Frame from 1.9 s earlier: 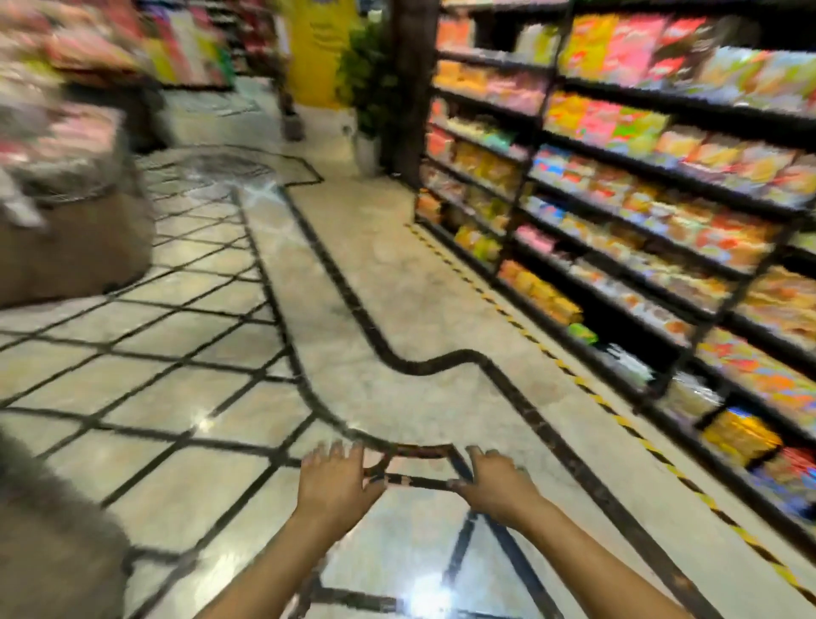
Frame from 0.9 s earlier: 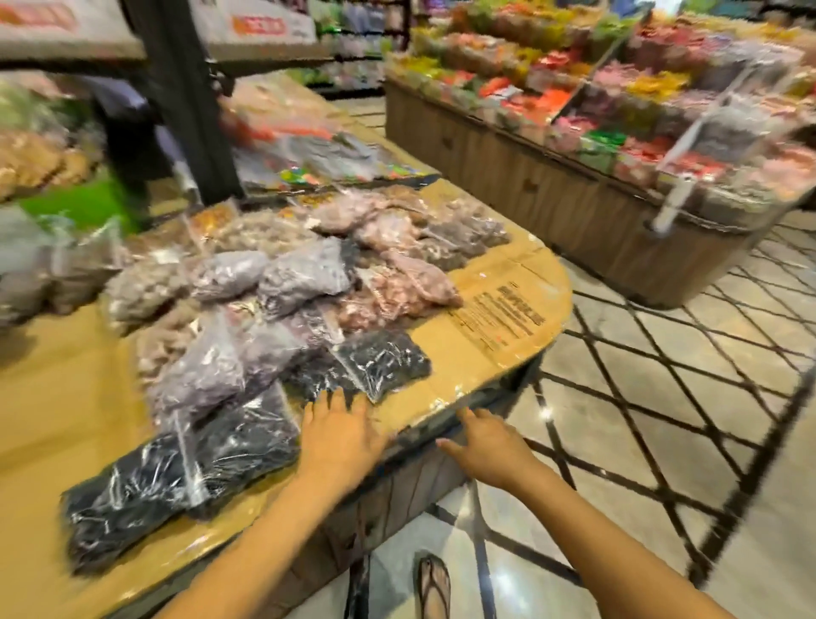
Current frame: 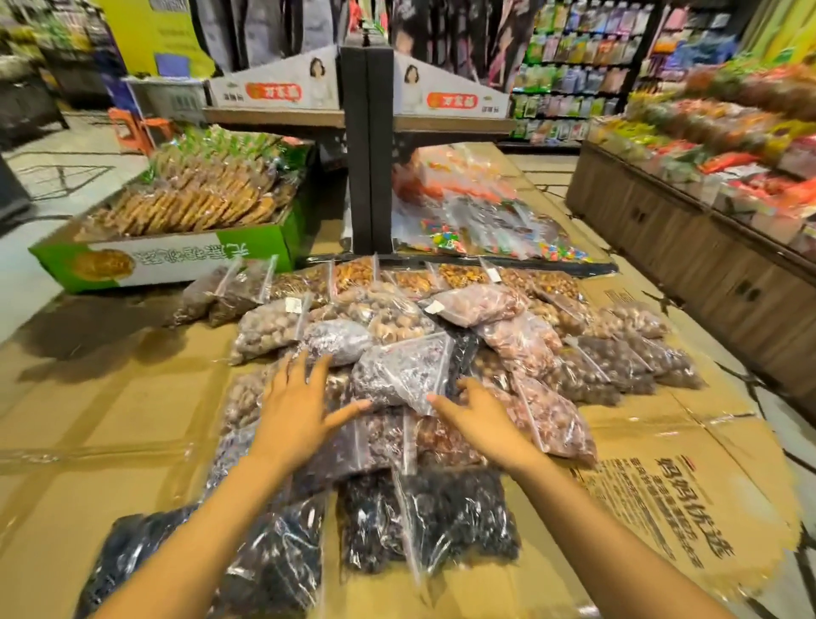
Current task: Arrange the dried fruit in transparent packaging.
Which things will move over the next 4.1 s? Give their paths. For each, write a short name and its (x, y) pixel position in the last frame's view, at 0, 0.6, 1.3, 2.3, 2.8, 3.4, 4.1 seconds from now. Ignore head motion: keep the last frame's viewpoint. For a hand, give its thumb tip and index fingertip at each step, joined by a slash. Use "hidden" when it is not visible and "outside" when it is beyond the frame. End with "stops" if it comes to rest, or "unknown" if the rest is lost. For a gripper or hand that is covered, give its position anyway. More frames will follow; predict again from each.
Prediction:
clear bag of grey-purple dried fruit: (335, 341) (350, 340) (268, 346) (210, 435) (216, 442) (223, 452) (223, 452)
clear bag of grey-purple dried fruit: (402, 370) (394, 367) (389, 376) (395, 377) (227, 398) (56, 449) (110, 430)
left hand: (368, 398)/(325, 354) (354, 362)/(353, 315) (265, 374)/(255, 335) (220, 444)/(196, 403) (146, 381)/(195, 378) (58, 424)/(91, 423) (114, 450)/(114, 419)
right hand: (428, 393)/(455, 378) (396, 352)/(447, 344) (393, 363)/(448, 354) (392, 372)/(447, 367) (240, 376)/(278, 354) (133, 440)/(213, 446) (201, 571)/(229, 555)

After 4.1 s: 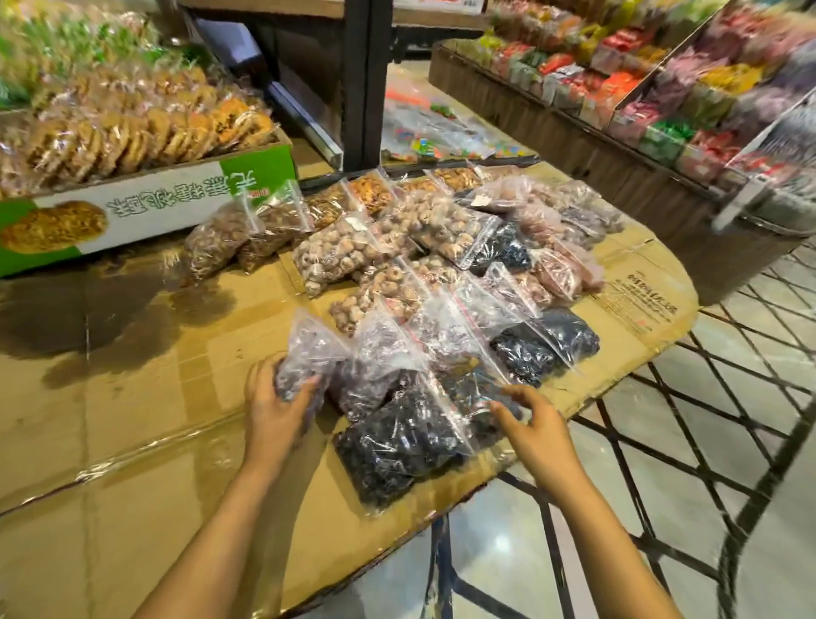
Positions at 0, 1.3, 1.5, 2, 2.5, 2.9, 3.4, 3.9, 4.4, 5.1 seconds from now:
clear bag of grey-purple dried fruit: (310, 360) hidden hidden (354, 351) stops
clear bag of pink dried fruit with white label: (500, 193) (500, 193) (500, 193) (507, 191) (507, 189) (565, 165) (631, 238) (618, 249) (600, 259) (603, 246)
clear bag of pink dried fruit: (538, 221) (538, 221) (538, 221) (534, 208) (533, 206) (576, 196) (628, 186) (637, 216) (614, 245) (614, 254)
left hand: (318, 377)/(295, 354) (565, 213)/(519, 197) (548, 186)/(500, 172) (544, 184)/(501, 205) (538, 189)/(498, 200) (585, 170)/(579, 170) (654, 236)/(623, 226) (633, 236)/(599, 238) (599, 256)/(603, 263) (599, 239)/(595, 244)
right hand: (494, 402)/(497, 390) (599, 251)/(602, 241) (573, 223)/(573, 212) (547, 229)/(538, 218) (544, 223)/(537, 213) (587, 201)/(595, 203) (644, 180)/(619, 197) (653, 223)/(640, 220) (643, 259)/(607, 239) (638, 263)/(604, 244)

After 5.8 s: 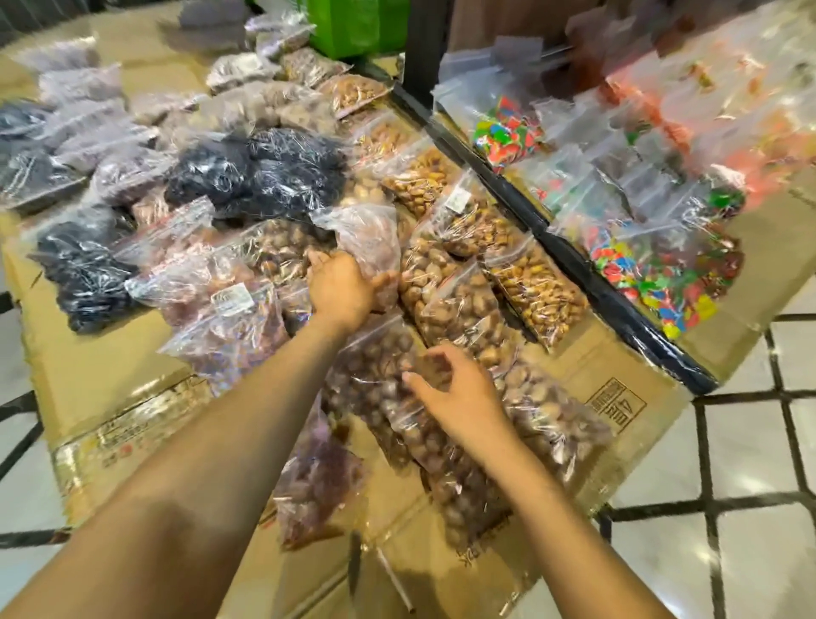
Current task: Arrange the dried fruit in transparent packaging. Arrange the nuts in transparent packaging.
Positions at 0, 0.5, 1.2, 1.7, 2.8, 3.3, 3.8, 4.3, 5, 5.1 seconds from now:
clear bag of pink dried fruit: (366, 243) (328, 267) (196, 494) (280, 518) (294, 475) stops
clear bag of round tan nuts: (239, 108) (239, 108) (239, 108) (239, 108) (239, 108) (239, 108) (126, 40) (89, 37) (157, 19) (158, 13)
clear bag of round tan nuts: hidden hidden hidden hidden hidden hidden hidden outside (297, 110) (286, 101)
left hand: (396, 272)/(355, 286) (324, 280)/(306, 267) outside (75, 497)/(96, 467) outside (34, 119)/(77, 91) (38, 34)/outside (50, 38)/(108, 30) (114, 21)/(155, 14) (116, 17)/(152, 9)
right hand: (404, 370)/(421, 356) (345, 312)/(368, 309) (211, 476)/(221, 456) (198, 563)/(341, 492) (80, 210)/(151, 203) (201, 95)/(246, 148) (121, 34)/(114, 23) (93, 39)/(123, 38) (292, 117)/(297, 127) (282, 113)/(279, 112)

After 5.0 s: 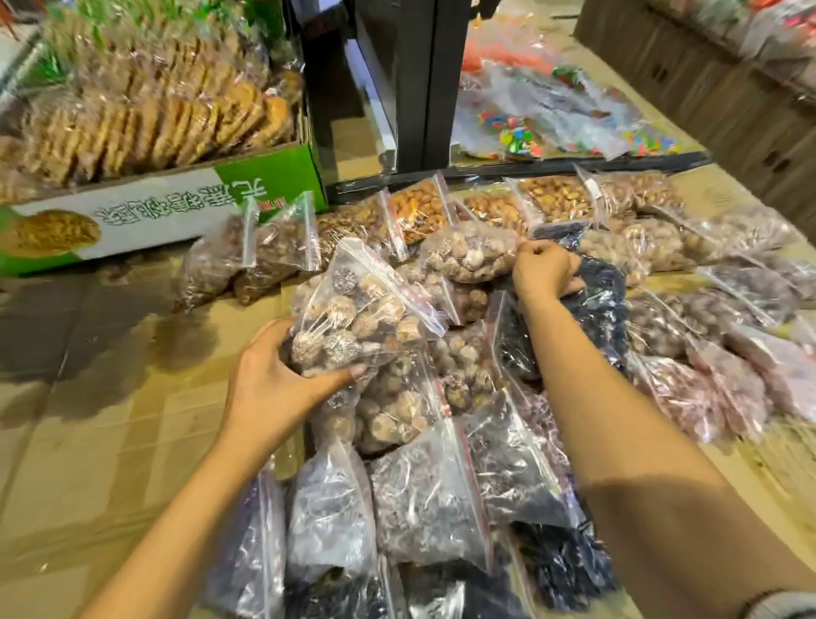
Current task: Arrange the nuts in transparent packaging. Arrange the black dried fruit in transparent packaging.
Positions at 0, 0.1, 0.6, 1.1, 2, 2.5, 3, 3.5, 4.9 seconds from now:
clear bag of round tan nuts: (357, 316) (330, 316) (138, 345) (216, 295) (271, 307) (271, 307) (274, 334) (239, 336) (292, 338)
clear bag of round tan nuts: (469, 251) (471, 252) (373, 358) (337, 408) (298, 361) (251, 369) (305, 422) (212, 432) (290, 419)
left hand: (367, 365)/(327, 321) (331, 370)/(299, 326) (94, 423)/(86, 368) (180, 346)/(189, 304) (194, 411)/(281, 330) (191, 307)/(248, 329) (216, 376)/(255, 303) (181, 364)/(213, 294) (686, 478)/(612, 374)
right hand: (533, 246)/(519, 254) (535, 249)/(516, 256) (441, 259)/(411, 318) (377, 353)/(351, 369) (307, 324)/(314, 336) (188, 352)/(202, 356) (255, 410)/(285, 453) (110, 441)/(169, 421) (806, 552)/outside

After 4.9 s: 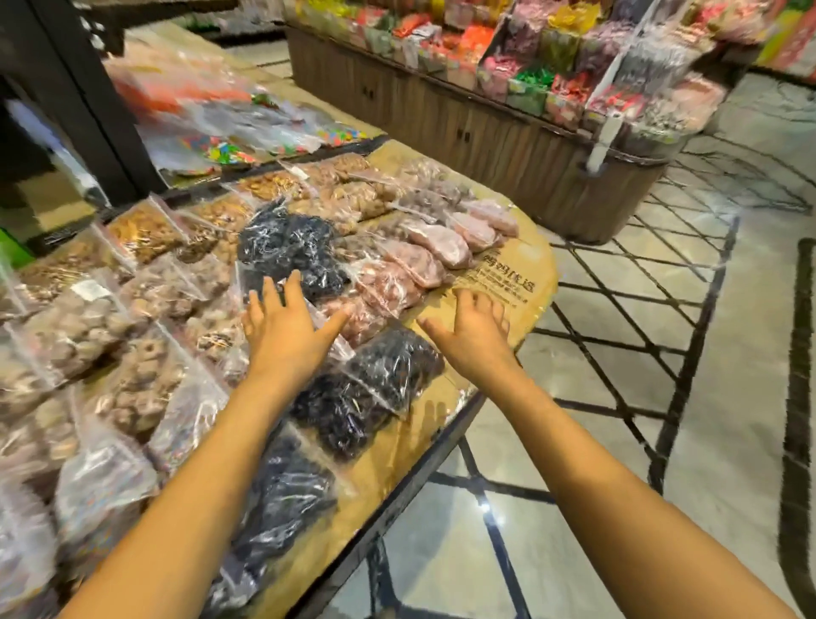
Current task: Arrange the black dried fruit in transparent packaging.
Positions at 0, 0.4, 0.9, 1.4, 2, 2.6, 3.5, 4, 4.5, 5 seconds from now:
clear bag of black dried fruit: (287, 271) (287, 271) (302, 281) (297, 290) (303, 267) (411, 306) (403, 345) (385, 374) stops
clear bag of black dried fruit: (310, 249) (310, 249) (300, 244) (302, 250) (371, 213) (471, 218) (471, 294) (432, 325) stops
clear bag of black dried fruit: (270, 230) (270, 230) (270, 230) (270, 230) (270, 230) (270, 230) (270, 230) (270, 230) (282, 230) (222, 197)
left hand: (348, 306)/(291, 269) (308, 251)/(235, 250) (313, 241)/(284, 265) (312, 236)/(231, 271) (307, 220)/(229, 238) (417, 253)/(402, 289) (386, 295)/(353, 314) (283, 238)/(216, 240) (300, 246)/(238, 236) (242, 218)/(211, 209)
right hand: (423, 315)/(456, 294) (351, 244)/(371, 231) (305, 223)/(316, 207) (299, 227)/(308, 204) (370, 195)/(392, 189) (476, 194)/(469, 201) (475, 254)/(475, 237) (293, 215)/(325, 203) (310, 230)/(340, 217) (265, 172)/(272, 206)

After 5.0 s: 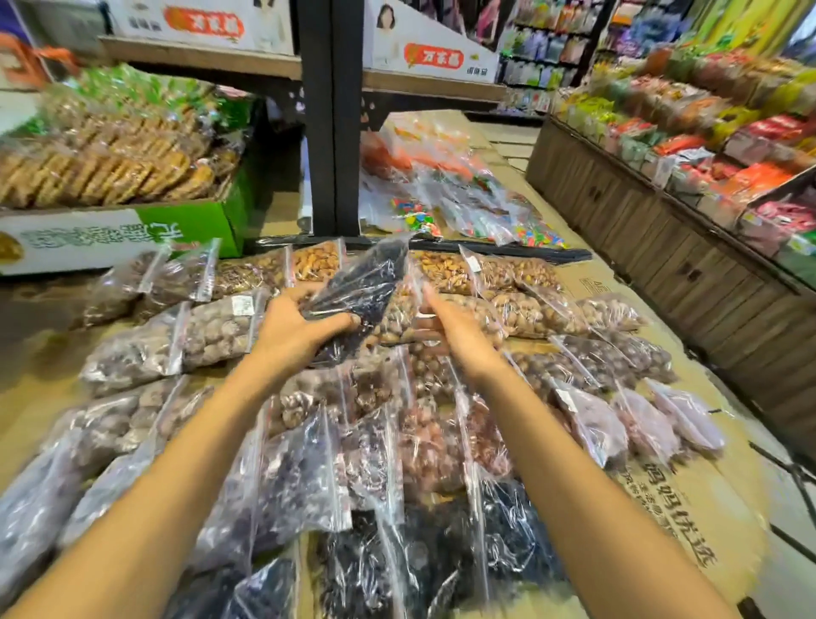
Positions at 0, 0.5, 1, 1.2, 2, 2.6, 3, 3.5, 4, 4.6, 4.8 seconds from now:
clear bag of black dried fruit: (361, 291) (426, 472) (398, 551) (362, 566) (324, 589) (331, 579) (326, 606) (319, 608) (319, 608) (323, 602) outside
left hand: (365, 321)/(344, 299) (414, 539)/(395, 438) outside/(262, 535) outside/(249, 572) outside/(208, 589) outside/(205, 604) outside/(214, 598) outside/(83, 605) outside/(101, 598) outside/(237, 583) outside/(291, 599)
right hand: (411, 286)/(411, 307) (435, 476)/(416, 448) (397, 538)/(423, 511) (356, 548)/(389, 529) (300, 595)/(344, 564) (332, 552)/(378, 521) (302, 595)/(345, 550) (245, 595)/(300, 543) (249, 612)/(295, 558) (386, 577)/(382, 589) (432, 571)/(453, 553)

